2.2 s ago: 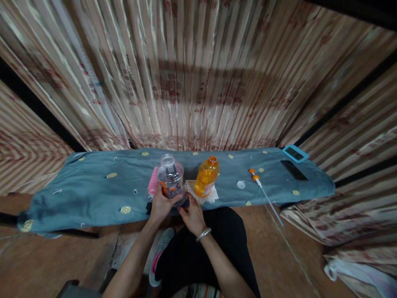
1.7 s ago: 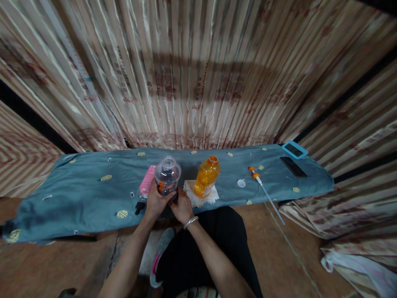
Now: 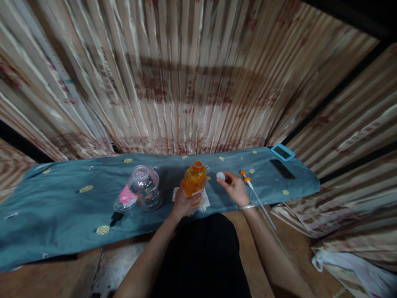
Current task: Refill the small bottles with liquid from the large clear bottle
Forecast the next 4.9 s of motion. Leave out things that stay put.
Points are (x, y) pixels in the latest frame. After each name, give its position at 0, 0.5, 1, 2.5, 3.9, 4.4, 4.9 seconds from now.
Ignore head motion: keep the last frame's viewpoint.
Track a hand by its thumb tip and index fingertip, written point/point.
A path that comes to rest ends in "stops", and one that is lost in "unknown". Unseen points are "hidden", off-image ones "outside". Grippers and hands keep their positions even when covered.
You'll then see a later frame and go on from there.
orange pump head with tube: (247, 180) (247, 180) (247, 180) (247, 180) (253, 169) (283, 117) (206, 151)
white bottle cap: (221, 176) (210, 174) (193, 171) (194, 168) (229, 192) stops
right hand: (216, 180)/(219, 175) (197, 175)/(196, 166) (190, 177)/(194, 174) (195, 176)/(195, 170) (249, 170)/(250, 168) (269, 120)/(261, 124) (198, 156)/(196, 154)

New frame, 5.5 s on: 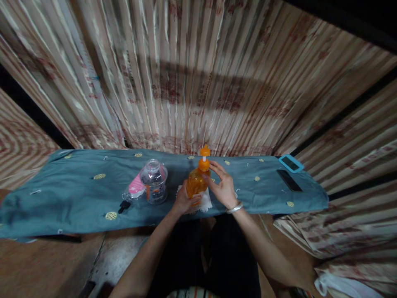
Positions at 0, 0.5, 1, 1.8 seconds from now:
right hand: (203, 173)/(205, 164) (199, 169)/(196, 161) stops

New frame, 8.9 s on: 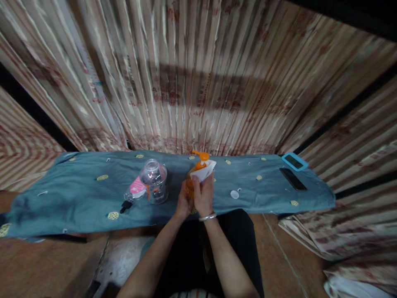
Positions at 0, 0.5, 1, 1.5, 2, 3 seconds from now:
orange plastic bottle: (193, 183) (195, 185) (198, 188) (199, 185) (199, 180) (201, 182)
white paper tissue: hidden (206, 169) (207, 169) (212, 174) (210, 177) (209, 189)

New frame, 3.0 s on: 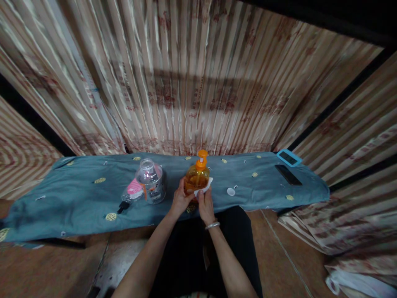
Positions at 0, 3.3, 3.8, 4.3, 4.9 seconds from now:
orange plastic bottle: (197, 180) (195, 183) (190, 173) (197, 169) (216, 162)
orange pump head with tube: (202, 162) (197, 162) (194, 150) (203, 149) (222, 148)
white paper tissue: (204, 187) hidden (191, 203) (190, 194) (190, 194)
left hand: (195, 193)/(188, 178) (198, 194)/(188, 182) (195, 182)/(181, 172) (203, 178)/(190, 170) (220, 174)/(210, 165)

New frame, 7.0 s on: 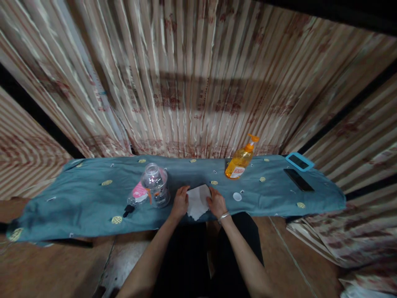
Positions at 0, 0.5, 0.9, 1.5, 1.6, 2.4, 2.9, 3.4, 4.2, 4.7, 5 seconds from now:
pink-labelled clear bottle with black pump: (138, 193) (138, 193) (138, 192) (154, 207) (159, 211) (195, 244) (204, 257) (198, 249) (188, 242) (186, 236) (187, 234)
left hand: (186, 197)/(191, 187) (139, 221)/(133, 212) (129, 210)/(126, 207) unknown
right hand: (203, 193)/(206, 187) (198, 200)/(202, 191) (194, 203)/(198, 193) (185, 216)/(188, 201) (169, 241)/(174, 213) (198, 231)/(201, 209) (208, 216)/(203, 223) (203, 222)/(204, 214) (204, 200)/(207, 191) (209, 191)/(214, 184) unknown

